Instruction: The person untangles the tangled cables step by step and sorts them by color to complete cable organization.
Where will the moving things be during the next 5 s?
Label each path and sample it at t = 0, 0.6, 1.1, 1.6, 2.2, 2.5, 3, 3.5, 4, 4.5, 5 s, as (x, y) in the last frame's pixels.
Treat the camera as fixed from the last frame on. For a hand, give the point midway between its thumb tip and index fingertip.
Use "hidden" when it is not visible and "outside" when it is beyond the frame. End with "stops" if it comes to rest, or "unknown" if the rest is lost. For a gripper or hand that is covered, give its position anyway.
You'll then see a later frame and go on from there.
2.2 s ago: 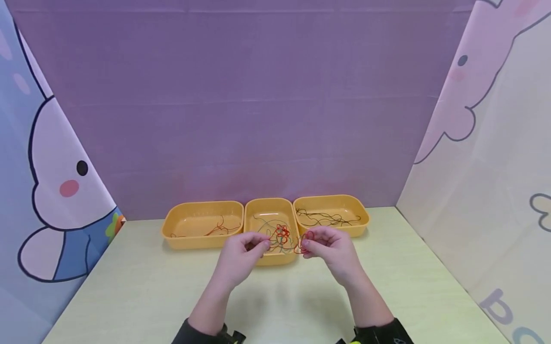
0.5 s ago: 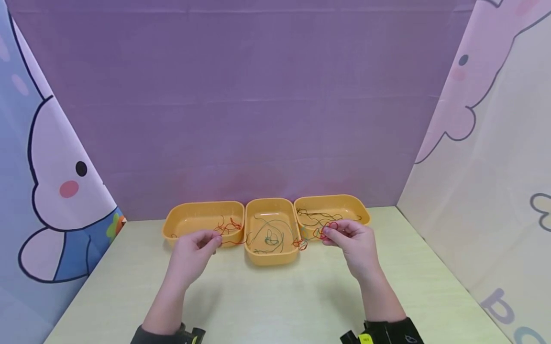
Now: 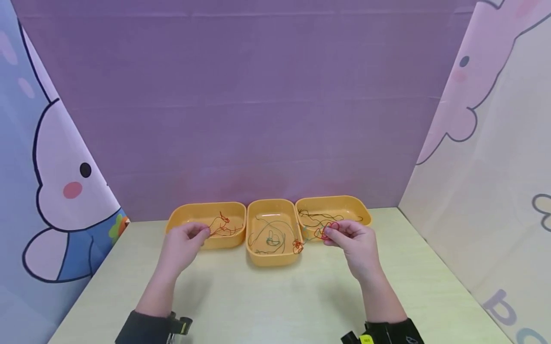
small coiled red wire: (298, 247) (295, 246) (296, 249) (296, 247) (296, 247) (294, 247) (292, 248) (291, 248) (288, 249) (279, 250) (258, 246)
thin green wire: (303, 235) (299, 233) (301, 236) (300, 235) (299, 236) (298, 236) (296, 235) (294, 235) stops
left hand: (212, 226) (206, 215) (206, 216) (206, 214) (219, 211) (234, 215) (263, 234) (287, 243) (290, 245) (284, 249) (263, 246)

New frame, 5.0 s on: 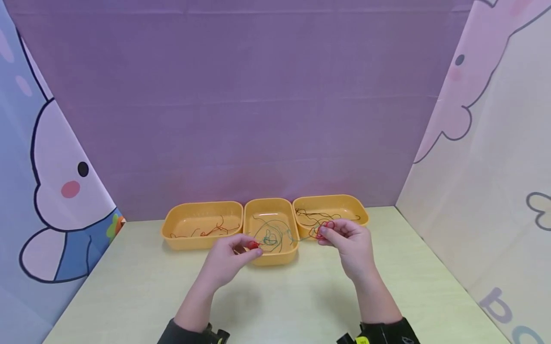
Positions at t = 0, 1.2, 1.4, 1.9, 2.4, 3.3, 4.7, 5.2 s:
small coiled red wire: (254, 246) (211, 236) (211, 236) (210, 231) (207, 216) (205, 215) hidden hidden
thin green wire: (288, 236) (286, 227) stops
left hand: (259, 246) (218, 236) (218, 235) (216, 230) (213, 217) (209, 217) (224, 204) (225, 217)

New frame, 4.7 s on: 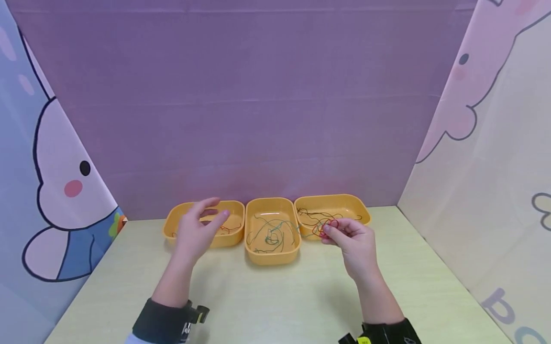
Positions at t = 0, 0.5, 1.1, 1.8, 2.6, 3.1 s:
thin green wire: (286, 226) (285, 226) (286, 231) (281, 242) (280, 243) (268, 234)
looped red wire bundle: (326, 229) (326, 228) (319, 232) (303, 240) (304, 238) (315, 231)
left hand: (226, 204) (227, 217) (264, 229) (284, 242) (278, 244) (255, 236)
right hand: (321, 224) (320, 224) (315, 227) (300, 234) (302, 233) (312, 228)

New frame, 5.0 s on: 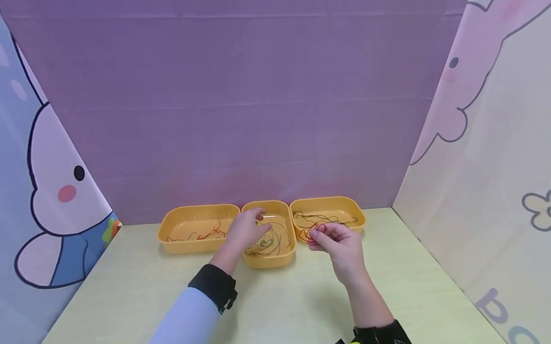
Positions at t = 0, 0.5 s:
left hand: (267, 215) (249, 219)

